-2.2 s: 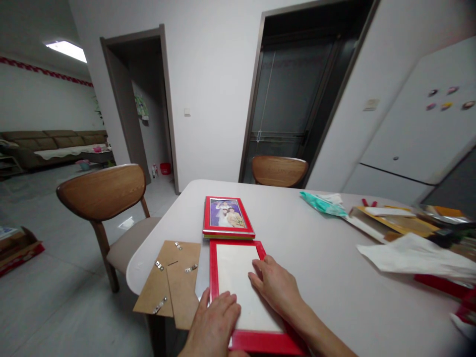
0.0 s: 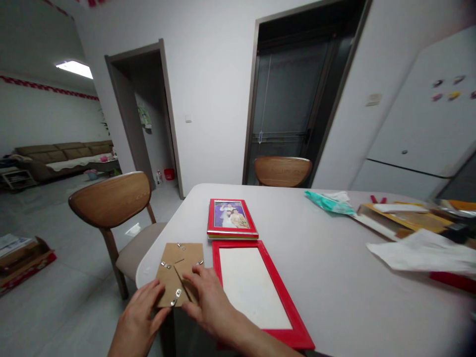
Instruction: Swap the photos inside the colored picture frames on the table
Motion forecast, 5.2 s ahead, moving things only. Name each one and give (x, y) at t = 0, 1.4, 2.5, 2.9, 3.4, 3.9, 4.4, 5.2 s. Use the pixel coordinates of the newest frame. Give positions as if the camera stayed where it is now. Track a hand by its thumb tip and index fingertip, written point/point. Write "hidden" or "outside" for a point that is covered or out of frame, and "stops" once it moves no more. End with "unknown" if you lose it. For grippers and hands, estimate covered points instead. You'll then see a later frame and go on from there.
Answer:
red picture frame (couple in red dress and dark suit): (254, 291) (244, 282) (248, 285) (246, 284) (245, 287) (246, 288) (246, 290) (284, 272)
brown backing board with stand: (179, 274) (244, 279) (245, 282) (245, 280) (243, 285) (243, 285) (243, 287) (277, 277)
left hand: (167, 303)/(164, 288) (238, 344)/(236, 322) (246, 350)/(238, 316) (246, 352)/(238, 310) (246, 354)/(237, 315) (243, 353)/(237, 318) outside/(242, 319) (285, 331)/(252, 269)
right hand: (187, 310)/(182, 278) (258, 330)/(244, 320) (250, 277)/(242, 270) (225, 273)/(226, 286) (234, 248)/(237, 253) (235, 247)/(237, 250) (238, 244)/(239, 249) (279, 267)/(267, 257)

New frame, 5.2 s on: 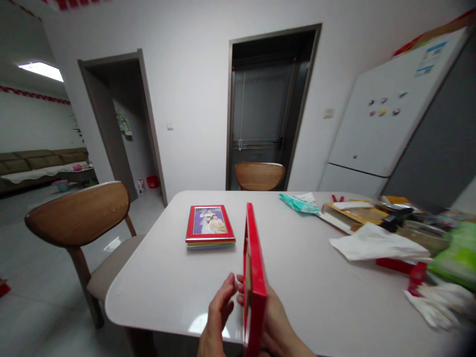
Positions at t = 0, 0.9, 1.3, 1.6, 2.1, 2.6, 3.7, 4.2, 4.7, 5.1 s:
red picture frame (couple in red dress and dark suit): (254, 278) (282, 269) (285, 271) stops
red picture frame (purple wedding portrait): (209, 222) (209, 222) (210, 223) (214, 227) (212, 259) (204, 301) (213, 300) stops
brown backing board with stand: hidden hidden hidden hidden (187, 272) (195, 300) (201, 295) (200, 295) (201, 295) (197, 297)
left hand: (251, 338)/(224, 277) (241, 284)/(238, 259) (198, 255)/(196, 237) (202, 263)/(201, 246) (202, 265)/(194, 241) (180, 300)/(169, 272) (187, 306)/(184, 277) (185, 303)/(182, 275) (185, 301)/(182, 274) (185, 299)/(183, 274)
right hand: (250, 273)/(242, 263) (286, 246)/(284, 239) (227, 234)/(230, 234) (236, 232)/(236, 236) (233, 299)/(229, 270) outside/(170, 350) (230, 291)/(226, 293) (226, 276)/(223, 276) (203, 263)/(202, 263) (190, 290)/(191, 291)

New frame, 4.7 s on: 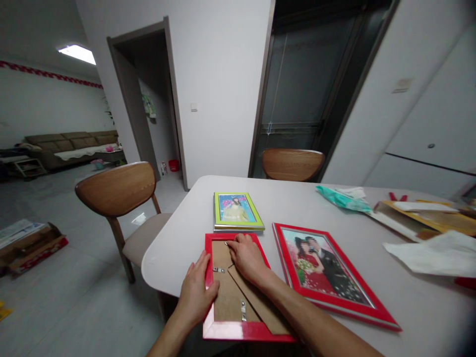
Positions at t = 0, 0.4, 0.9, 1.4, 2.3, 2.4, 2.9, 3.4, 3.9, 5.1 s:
red picture frame (purple wedding portrait): (241, 283) (240, 284) (241, 283) (241, 283) (249, 289) (248, 286) (250, 283) (260, 280) (252, 279) (253, 282)
brown backing board with stand: (238, 280) (236, 282) (238, 282) (242, 283) (201, 267) (184, 268) (188, 276) (181, 276) stops
purple wedding photo with cream printed back: hidden hidden hidden hidden (245, 279) (245, 279) (249, 280) (254, 274) (203, 272) (212, 256)
left hand: (213, 279)/(210, 253) (214, 277)/(211, 254) (213, 280)/(210, 254) (214, 280)/(210, 254) (186, 253)/(186, 256) (173, 255)/(173, 258) (176, 266)/(173, 251) (273, 322)/(263, 270) (182, 289)/(175, 262) (208, 275)/(210, 249)
right hand: (231, 247)/(229, 246) (219, 270)/(219, 271) (244, 302)/(231, 292) (244, 294)/(238, 278) (242, 264)/(238, 248) (255, 261)/(251, 247) (270, 259)/(264, 241) (271, 246)/(268, 226) (272, 255)/(268, 241) (231, 255)/(231, 242)

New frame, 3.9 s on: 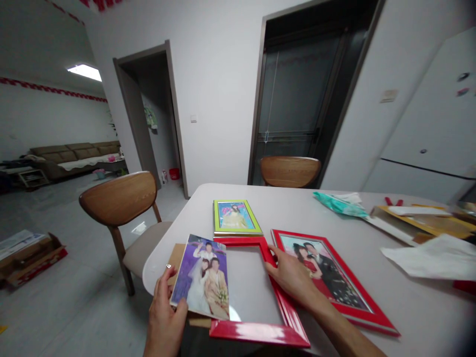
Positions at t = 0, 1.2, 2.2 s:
purple wedding photo with cream printed back: (203, 277) (211, 259) (251, 279)
left hand: (183, 295)/(176, 268) (208, 280)/(210, 255) (232, 315)/(236, 290)
right hand: (270, 261)/(267, 247) (229, 260)/(230, 247) (264, 262)/(258, 258)

